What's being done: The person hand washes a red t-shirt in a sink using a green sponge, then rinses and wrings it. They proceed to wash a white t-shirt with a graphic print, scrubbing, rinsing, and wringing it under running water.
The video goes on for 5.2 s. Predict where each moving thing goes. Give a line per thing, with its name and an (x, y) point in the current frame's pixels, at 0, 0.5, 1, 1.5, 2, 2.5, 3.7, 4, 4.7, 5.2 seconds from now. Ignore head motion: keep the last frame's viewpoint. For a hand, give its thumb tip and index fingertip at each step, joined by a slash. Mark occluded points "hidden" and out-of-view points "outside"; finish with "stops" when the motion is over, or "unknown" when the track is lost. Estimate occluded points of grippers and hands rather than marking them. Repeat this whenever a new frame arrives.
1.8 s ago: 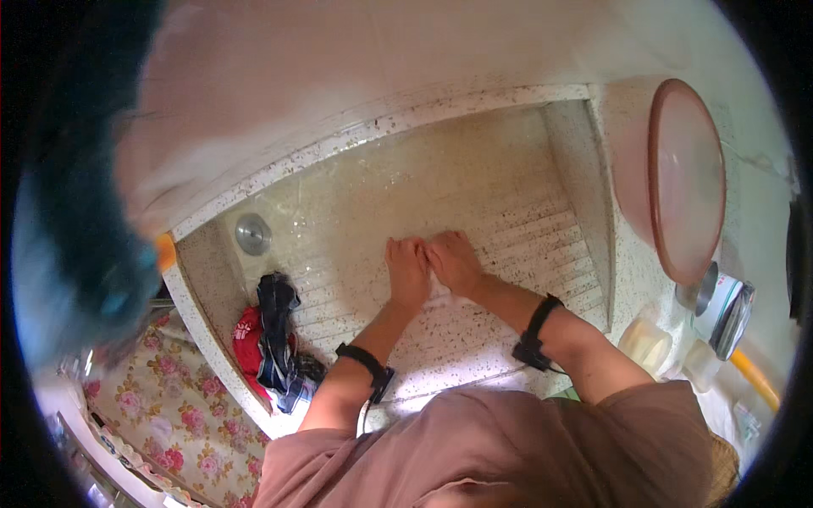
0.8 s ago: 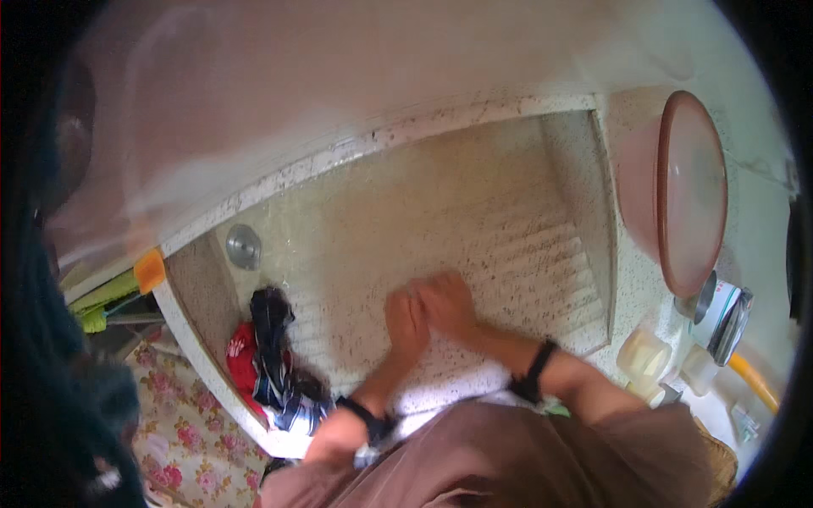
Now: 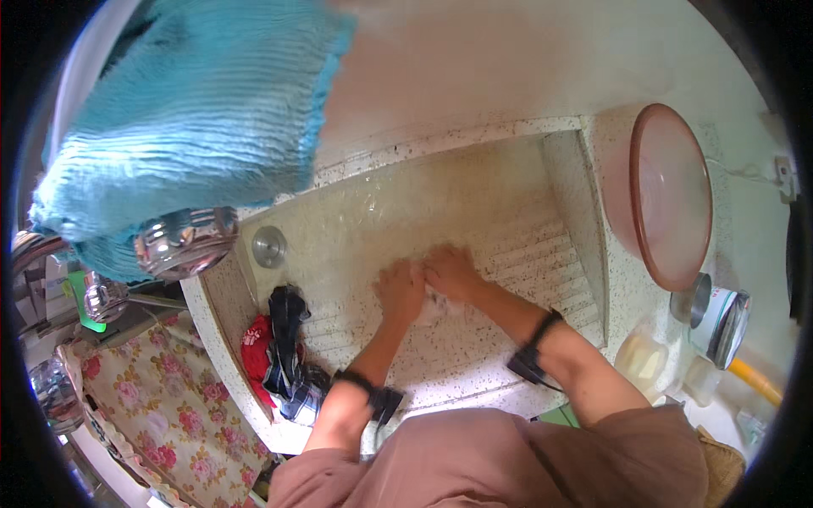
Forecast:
white t-shirt with graphic print: (434, 297) (433, 279) (433, 283) (443, 288) (436, 278) (437, 283) (434, 277) (446, 349) (440, 293) (436, 303)
left hand: (419, 278)/(406, 265) (414, 258)/(409, 249) (412, 254)/(407, 248) (427, 248)/(420, 242) (421, 252)/(418, 246) (433, 278)/(427, 273) (414, 247)/(402, 236) (433, 321)/(431, 316) (427, 255)/(427, 257) (426, 274)/(422, 277)
right hand: (428, 277)/(427, 264) (424, 257)/(421, 249) (428, 253)/(427, 244) (433, 251)/(439, 244) (426, 256)/(432, 251) (435, 281)/(437, 274) (428, 241)/(432, 232) (442, 331)/(442, 323) (434, 261)/(437, 256) (431, 275)/(434, 271)

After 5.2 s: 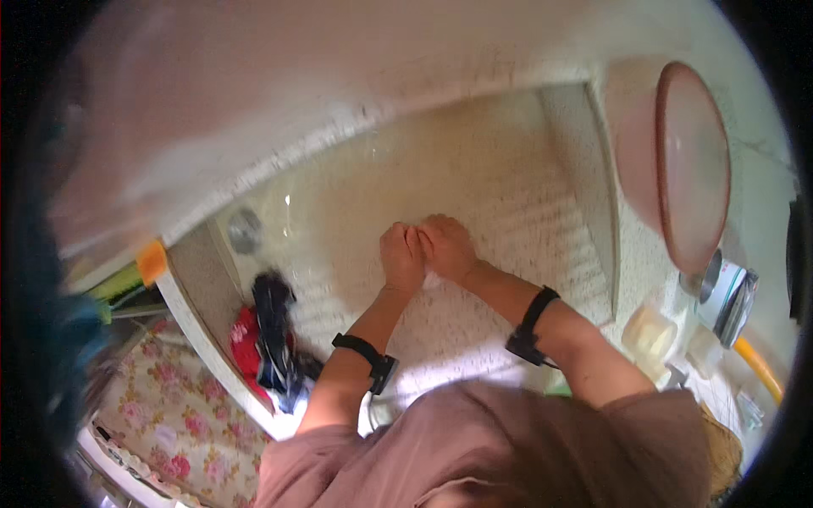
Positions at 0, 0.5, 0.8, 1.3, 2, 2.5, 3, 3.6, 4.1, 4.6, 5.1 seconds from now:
white t-shirt with graphic print: (429, 274) (434, 289) (431, 288) (429, 247) (427, 289) (416, 171) (410, 164) (400, 160) (400, 168) (412, 208) (395, 201)
left hand: (416, 243)/(412, 245) (421, 267)/(418, 264) (430, 271)/(429, 263) (417, 242)/(414, 246) (395, 279)/(392, 272) (390, 198)/(389, 174) (403, 188)/(396, 177) (381, 207)/(363, 192) (337, 231)/(334, 211) (362, 306)/(348, 280) (378, 210)/(375, 190)
right hand: (421, 245)/(425, 240) (432, 277)/(436, 272) (427, 276)/(422, 251) (422, 243)/(421, 231) (456, 268)/(463, 229) (428, 187)/(420, 162) (435, 187)/(441, 172) (427, 171)/(432, 153) (468, 173)/(462, 160) (515, 232)/(516, 224) (403, 172)/(388, 165)

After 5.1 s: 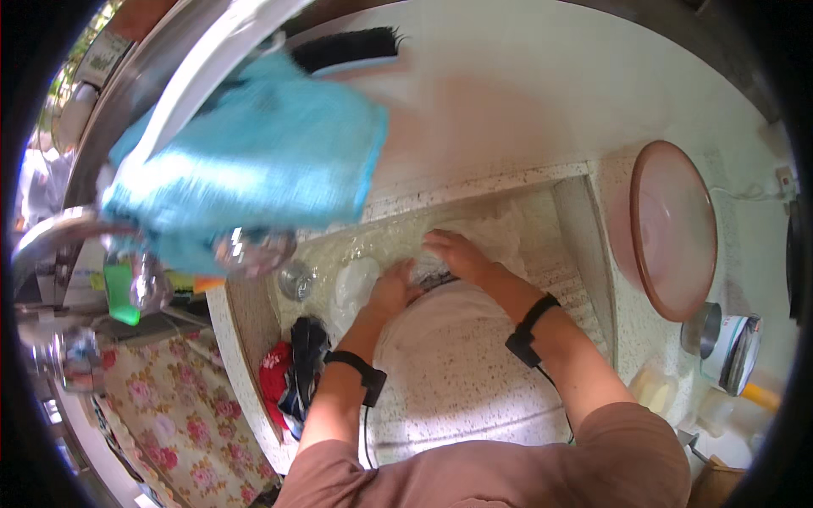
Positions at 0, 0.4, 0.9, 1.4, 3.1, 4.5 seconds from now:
white t-shirt with graphic print: (429, 277) (431, 267) (432, 306) (427, 290) (421, 246) (432, 315)
left hand: (414, 283)/(414, 266) (373, 268)/(364, 260) (358, 361)/(357, 353) (298, 316)/(283, 323) (391, 285)/(392, 275) (280, 310)/(280, 302)
right hand: (439, 253)/(428, 245) (479, 240)/(479, 230) (518, 323)/(516, 317) (577, 231)/(561, 211) (469, 264)/(463, 244) (584, 231)/(580, 219)

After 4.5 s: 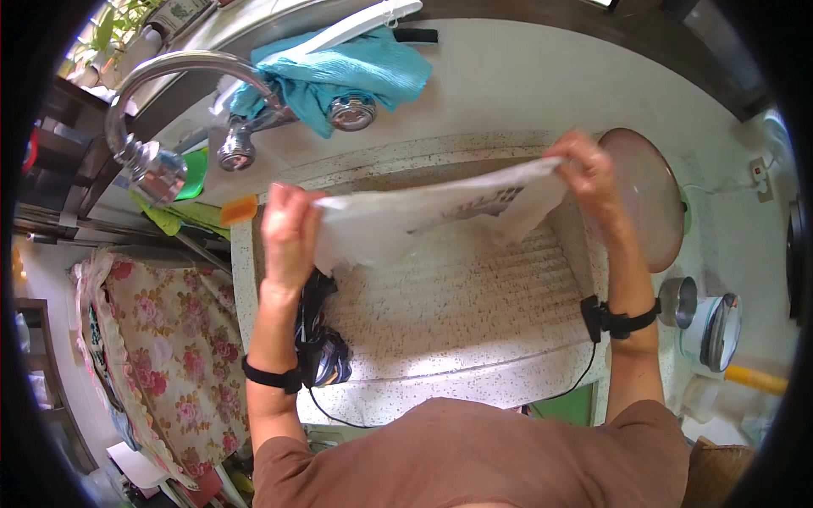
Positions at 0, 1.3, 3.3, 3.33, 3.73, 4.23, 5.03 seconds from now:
white t-shirt with graphic print: (438, 216) (435, 213) (454, 207) (455, 207) (439, 241) (418, 218) (426, 218)
left hand: (318, 212)/(320, 203) (401, 253)/(403, 246) (343, 224)/(338, 225) (333, 224)/(329, 226) (394, 256)/(385, 243) (400, 246)/(402, 234) (399, 258)/(403, 246)
right hand: (549, 170)/(545, 159) (468, 237)/(467, 225) (578, 149)/(583, 140) (585, 144)/(591, 135) (480, 222)/(486, 212) (454, 220)/(444, 208) (473, 242)/(470, 229)

